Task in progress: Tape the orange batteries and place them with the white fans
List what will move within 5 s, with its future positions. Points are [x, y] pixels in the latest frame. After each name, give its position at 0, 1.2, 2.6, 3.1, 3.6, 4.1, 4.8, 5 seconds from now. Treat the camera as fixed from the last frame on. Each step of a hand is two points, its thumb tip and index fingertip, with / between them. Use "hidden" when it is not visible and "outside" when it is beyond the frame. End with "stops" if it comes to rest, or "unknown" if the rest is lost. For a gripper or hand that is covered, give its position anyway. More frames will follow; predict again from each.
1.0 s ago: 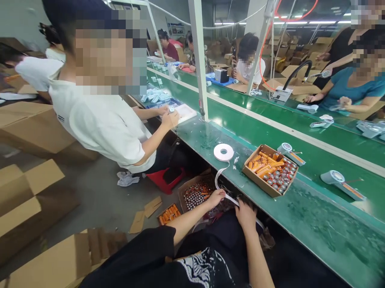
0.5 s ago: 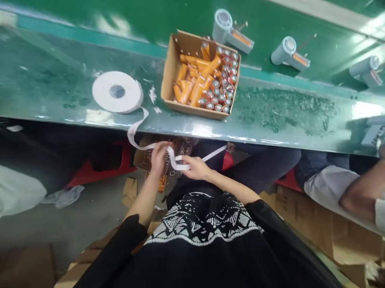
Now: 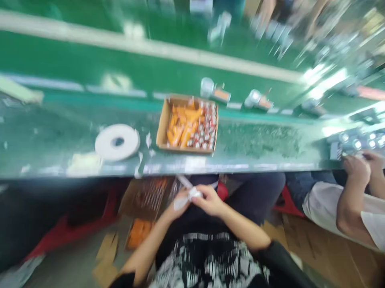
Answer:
white tape roll: [117, 142] [117, 142] [117, 142] [117, 142] [117, 142] [117, 142] [114, 148] [132, 150]
white tape backing strip: [188, 197] [164, 180] [163, 192] hidden hidden hidden hidden hidden
left hand: [198, 197]/[196, 199] [175, 178]/[175, 182] [158, 182]/[161, 198] [168, 196]/[160, 200] [179, 180]/[182, 183] [128, 180]/[134, 174] [130, 163]/[119, 152] [125, 166]/[131, 157]
right hand: [188, 201]/[188, 201] [168, 191]/[169, 191] unknown

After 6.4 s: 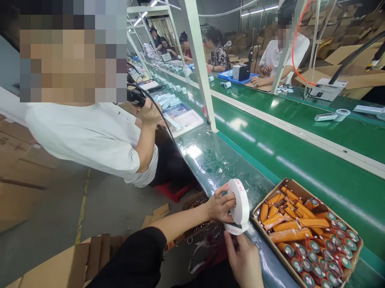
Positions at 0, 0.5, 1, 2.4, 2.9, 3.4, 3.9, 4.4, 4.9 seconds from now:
white tape roll: [237, 202] [237, 196] [237, 194] [236, 191] stops
left hand: [238, 218]/[237, 205] [240, 222]/[237, 198] [239, 219]/[237, 196] [239, 214]/[237, 194] [239, 214]/[237, 194] [240, 214]/[238, 193] [239, 213]/[237, 195] [241, 215]/[237, 195] [236, 209]/[238, 192]
right hand: [227, 235]/[225, 233] [228, 235]/[228, 245] [231, 236]/[232, 246] [227, 238]/[226, 230] [226, 239]/[223, 231] [225, 239]/[223, 233] [224, 240]/[220, 233] [224, 240]/[219, 237] [223, 240]/[218, 239]

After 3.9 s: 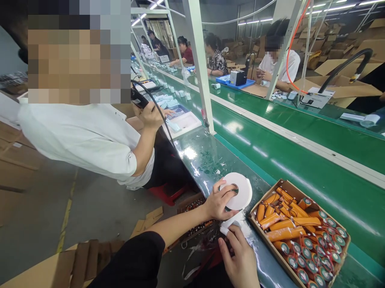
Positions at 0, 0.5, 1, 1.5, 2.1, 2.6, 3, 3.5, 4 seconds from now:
white tape roll: [235, 191] [235, 192] [236, 189] [237, 185] [240, 177] [238, 191] stops
orange battery: hidden hidden hidden hidden hidden hidden hidden [267, 206] [255, 200]
left hand: [237, 213]/[235, 195] [238, 215]/[235, 195] [234, 209]/[236, 193] [237, 207]/[236, 190] [240, 201]/[242, 183] [232, 209]/[238, 199] [230, 211]/[238, 200] [230, 212]/[238, 201] [232, 206]/[241, 203]
right hand: [222, 239]/[219, 233] [222, 240]/[217, 237] [222, 240]/[217, 239] [222, 238]/[218, 238] [218, 259]/[223, 252] outside [269, 222]/[259, 218] [256, 203]/[259, 186] [252, 208]/[251, 194]

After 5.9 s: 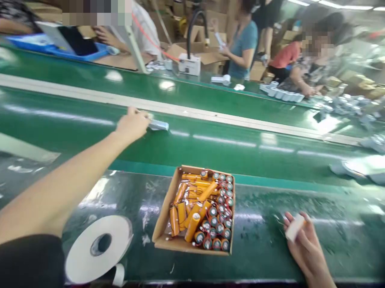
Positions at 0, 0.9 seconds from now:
orange battery: [295, 228] [231, 157]
white handheld fan shell: [153, 124] [225, 161]
left hand: [144, 127]/[149, 126] [222, 154]/[221, 154]
right hand: [298, 227]/[299, 215] [229, 162]/[230, 159]

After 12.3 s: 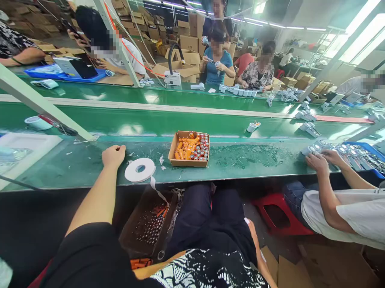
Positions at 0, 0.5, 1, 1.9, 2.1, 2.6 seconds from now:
white tape roll: [140, 170] [140, 170] [136, 168] [141, 163] [146, 159] [177, 154]
orange battery: hidden hidden hidden hidden [181, 140] [196, 142]
left hand: [127, 144]/[125, 155] [125, 148]/[128, 152] [141, 181]/[142, 171] [150, 175]/[143, 162] [151, 173]/[150, 156] [171, 167]/[184, 154]

